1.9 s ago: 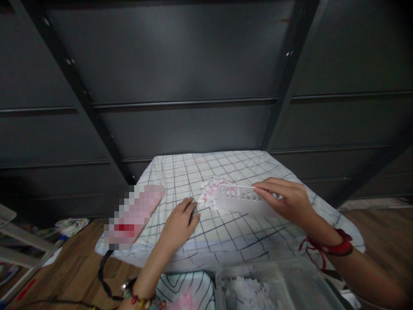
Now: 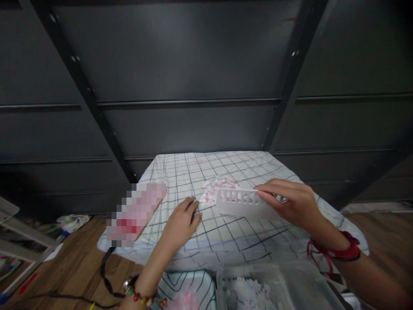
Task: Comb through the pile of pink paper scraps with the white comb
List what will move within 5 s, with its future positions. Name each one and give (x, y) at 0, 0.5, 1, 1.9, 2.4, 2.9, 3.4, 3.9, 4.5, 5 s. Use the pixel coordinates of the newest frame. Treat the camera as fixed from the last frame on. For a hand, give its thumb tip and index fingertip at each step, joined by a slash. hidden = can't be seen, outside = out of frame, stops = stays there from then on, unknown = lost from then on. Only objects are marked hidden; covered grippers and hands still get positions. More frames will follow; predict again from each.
white slotted plastic comb: (248, 203) (243, 198) (242, 198) (260, 210) (240, 226) (234, 222) (234, 230) (220, 231) (232, 240) (228, 268)
left hand: (200, 213)/(200, 203) (200, 213)/(199, 203) (200, 213)/(199, 202) (200, 214)/(200, 203) (192, 206)/(197, 201) (179, 218)/(181, 207) (176, 217)/(180, 209) stops
right hand: (257, 192)/(254, 195) (255, 189)/(250, 193) (253, 189)/(249, 193) (280, 206)/(276, 206) (262, 231)/(253, 228) (254, 225)/(248, 225) (256, 243)/(248, 242) (239, 231)/(234, 230) (254, 250)/(246, 249) (259, 275)/(251, 272)

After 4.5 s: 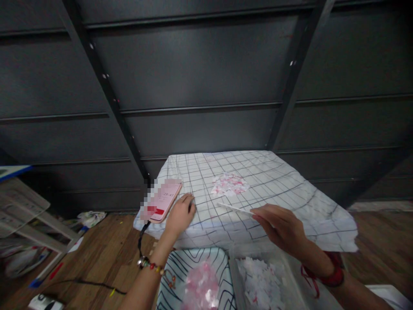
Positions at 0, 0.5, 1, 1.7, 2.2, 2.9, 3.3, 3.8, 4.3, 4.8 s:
white slotted plastic comb: (241, 211) (240, 224) (264, 191) (262, 163) (240, 165) (257, 169) (258, 170) (258, 171) (262, 173) (263, 176)
left hand: (193, 203)/(196, 197) (193, 204)/(196, 197) (194, 203)/(197, 198) (227, 168)/(227, 160) (222, 164)/(223, 162) (218, 161)/(220, 161) (225, 167)/(227, 169) (227, 168)/(229, 170) stops
right hand: (257, 216)/(252, 216) (260, 226)/(255, 224) (276, 183)/(272, 183) (269, 159)/(266, 156) (249, 159)/(247, 158) (265, 163)/(264, 164) (266, 162)/(264, 160) (268, 161)/(264, 160) (269, 162)/(265, 162) (269, 164)/(265, 163)

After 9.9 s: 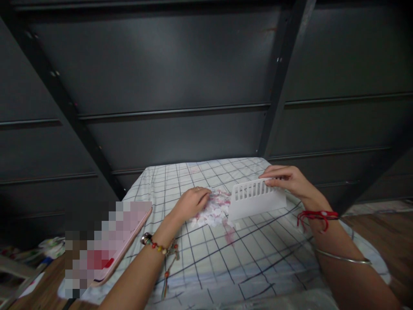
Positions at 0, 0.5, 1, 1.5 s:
white slotted plastic comb: (257, 199) (261, 196) (267, 194) (262, 197)
right hand: (264, 183)/(259, 181) (268, 181)/(263, 178) (274, 180)/(270, 177) (269, 182)/(265, 179)

